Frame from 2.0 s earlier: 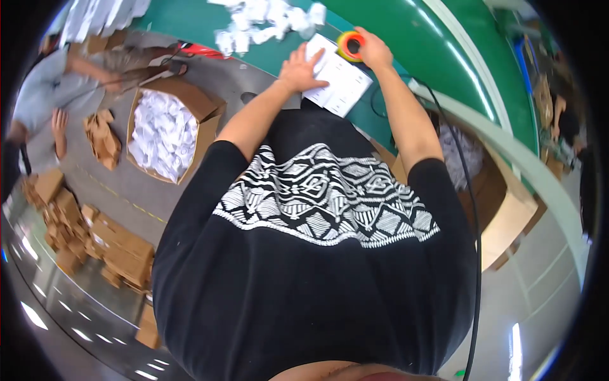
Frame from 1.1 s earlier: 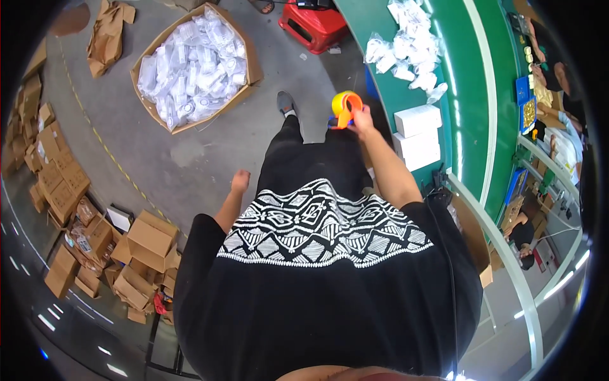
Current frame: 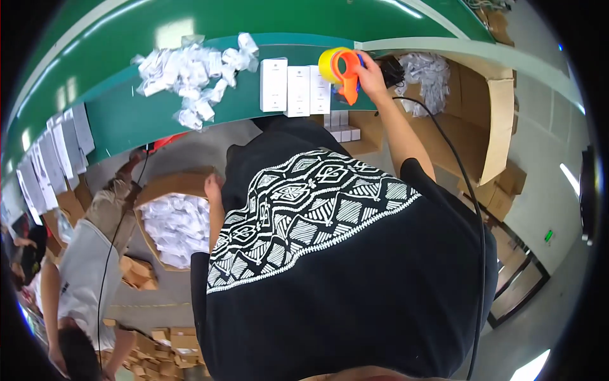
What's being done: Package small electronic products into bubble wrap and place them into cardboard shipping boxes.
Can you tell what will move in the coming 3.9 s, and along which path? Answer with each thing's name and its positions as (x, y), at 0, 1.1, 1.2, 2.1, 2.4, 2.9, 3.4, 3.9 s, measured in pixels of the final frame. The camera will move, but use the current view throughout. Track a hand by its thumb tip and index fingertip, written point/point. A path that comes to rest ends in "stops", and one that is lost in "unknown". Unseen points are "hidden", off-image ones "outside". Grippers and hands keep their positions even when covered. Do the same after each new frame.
orange tape dispenser with yellow tape: (340, 70) (300, 51) (348, 47) stops
bubble-wrapped white device: hidden hidden hidden hidden hidden (247, 113) (286, 121) (282, 96)
left hand: (212, 175)/(214, 174) (220, 187)/(222, 188) (223, 182)/(225, 179) (233, 166)/(234, 173) (212, 191)/(213, 195) (265, 142)/(261, 143) (84, 159)/(89, 155) (147, 80)/(136, 79)
right hand: (353, 65)/(352, 52) (304, 40)/(302, 27) (304, 36)/(305, 24) (363, 128)/(363, 125) (324, 138)/(325, 136) (237, 110)/(234, 112) (279, 126)/(276, 117) (285, 100)/(282, 91)

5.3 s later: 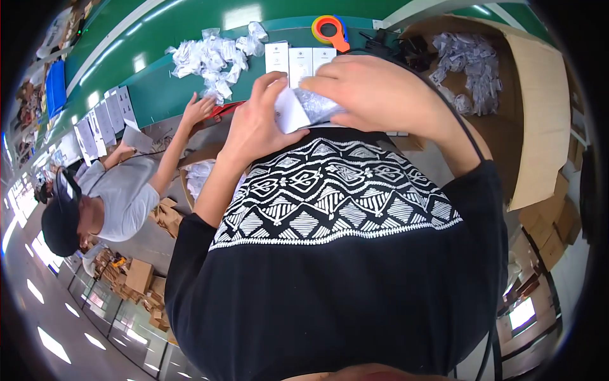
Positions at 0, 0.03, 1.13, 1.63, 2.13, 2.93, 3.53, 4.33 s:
bubble-wrapped white device: (317, 105) (316, 108) (285, 63) (248, 75) (203, 92) (280, 52) hidden hidden
white product box: (293, 110) (288, 114) (284, 68) (249, 102) (219, 122) (273, 93) (323, 96) (299, 103)
small bagged white cable: hidden hidden hidden hidden (265, 42) (349, 35) (341, 52) (289, 66)
left hand: (301, 128)/(289, 87) (300, 127)/(284, 85) (314, 94)/(280, 52) (268, 122)/(228, 60) (198, 101)/(187, 82) (283, 79)/(262, 34) (332, 78)/(298, 31) (298, 93)/(271, 64)
right hand: (342, 111)/(318, 89) (340, 113)/(316, 92) (335, 74)/(323, 46) (288, 54)/(302, 9) (271, 47)/(268, 30) (358, 45)/(359, 16) (354, 58)/(346, 40) (351, 63)/(328, 30)

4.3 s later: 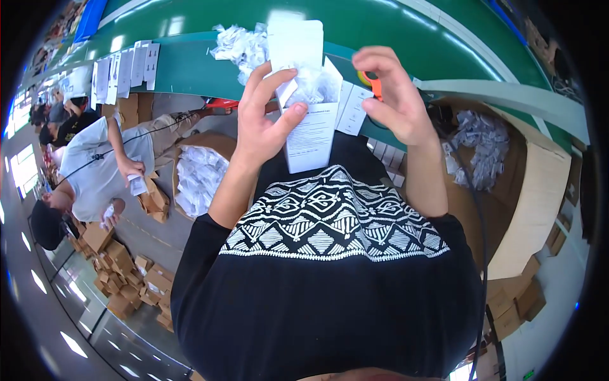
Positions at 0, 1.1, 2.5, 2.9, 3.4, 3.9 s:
white product box: (309, 119) (270, 161) (266, 211) (277, 183) (274, 187) (269, 197)
left hand: (312, 110)/(298, 76) (313, 74)/(319, 70) (338, 104)/(338, 89) (334, 95)/(334, 84) (335, 102)/(336, 90) (333, 98)/(329, 86)
right hand: (366, 98)/(357, 64) (337, 65)/(335, 52) (364, 100)/(353, 90) (357, 84)/(345, 81) (364, 91)/(353, 84) (348, 98)/(345, 84)

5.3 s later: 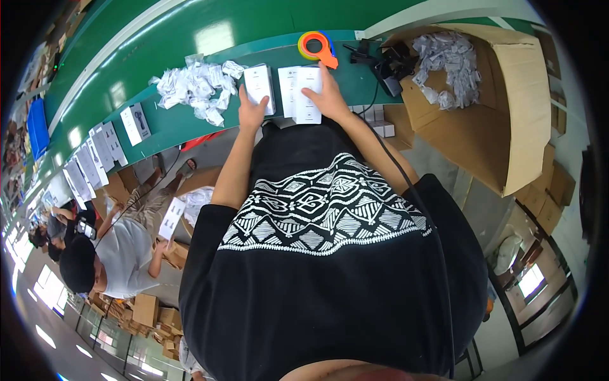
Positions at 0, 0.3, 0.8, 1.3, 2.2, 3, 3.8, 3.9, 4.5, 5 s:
white product box: (307, 94) (318, 94) (334, 95) (334, 95) (334, 118) (324, 152) hidden hidden hidden hidden
white product box: (259, 90) (286, 89) (313, 91) (313, 91) (294, 103) (288, 146) (367, 110) (353, 114) hidden hidden
white product box: (287, 92) (287, 92) (287, 92) (287, 92) (290, 123) hidden hidden hidden hidden hidden
white product box: (135, 124) (135, 124) (135, 124) (146, 113) (317, 104) (296, 156) (384, 118) (373, 113) (382, 119) (377, 123)
left hand: (268, 97)/(242, 87) (292, 101)/(267, 86) (273, 95)/(264, 84) (163, 108)/(142, 124) (276, 89)/(259, 88) (267, 140)/(278, 137) (354, 88)/(351, 85) (331, 86)/(335, 83) (346, 84)/(348, 84) (326, 97)/(314, 99)
right hand: (305, 88)/(319, 61) (325, 86)/(334, 64) (353, 71)/(353, 62) (376, 83)/(378, 75) (338, 74)/(322, 74) (319, 132)/(298, 137) (398, 87)/(381, 85) (381, 80)/(366, 79) (379, 87)/(379, 79) (349, 98)/(356, 99)

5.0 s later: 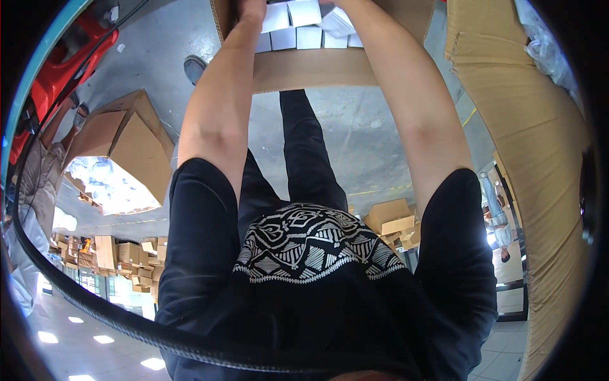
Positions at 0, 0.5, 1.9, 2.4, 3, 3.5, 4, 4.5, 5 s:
left hand: outside outside (255, 16)/(247, 9) (296, 32)/(280, 7) (296, 36)/(292, 4) (310, 28)/(308, 7) (302, 25)/(285, 4) (320, 72)/(321, 52) (235, 119)/(229, 113)
right hand: outside outside (270, 21)/(292, 14) outside (293, 29)/(299, 18) outside (314, 14)/outside (340, 34)/(344, 20) (303, 82)/(306, 79)

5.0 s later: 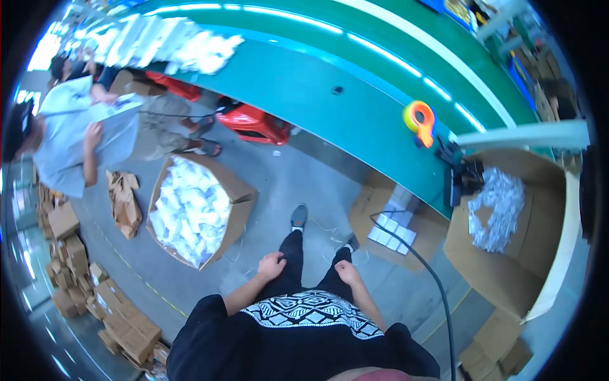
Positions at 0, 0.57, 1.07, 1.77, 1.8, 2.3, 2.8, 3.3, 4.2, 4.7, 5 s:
white product box: hidden hidden hidden (300, 58) (310, 62) (363, 125) (373, 152) (405, 228) (359, 127) (358, 142) (356, 161)
bubble-wrapped white device: hidden hidden hidden hidden hidden hidden hidden hidden (309, 191) (254, 134) (289, 148)
left hand: (284, 260)/(280, 255) (270, 231)/(272, 229) (225, 95)/(226, 98) (272, 86)/(262, 61) (279, 89)/(272, 62) (348, 123)/(364, 101) (317, 131)/(317, 121) (252, 137)/(228, 138) (266, 209)/(307, 168) (272, 150)/(285, 116) (264, 137)/(280, 112)
right hand: (335, 265)/(336, 264) (347, 163)/(346, 163) (385, 161)/(382, 163) (343, 142)/(364, 136) (341, 129)/(369, 122) (356, 138)/(397, 119) (366, 151)/(364, 139) (406, 222)/(412, 221) (356, 141)/(365, 95) (355, 158)/(364, 111) (338, 172)/(345, 115)

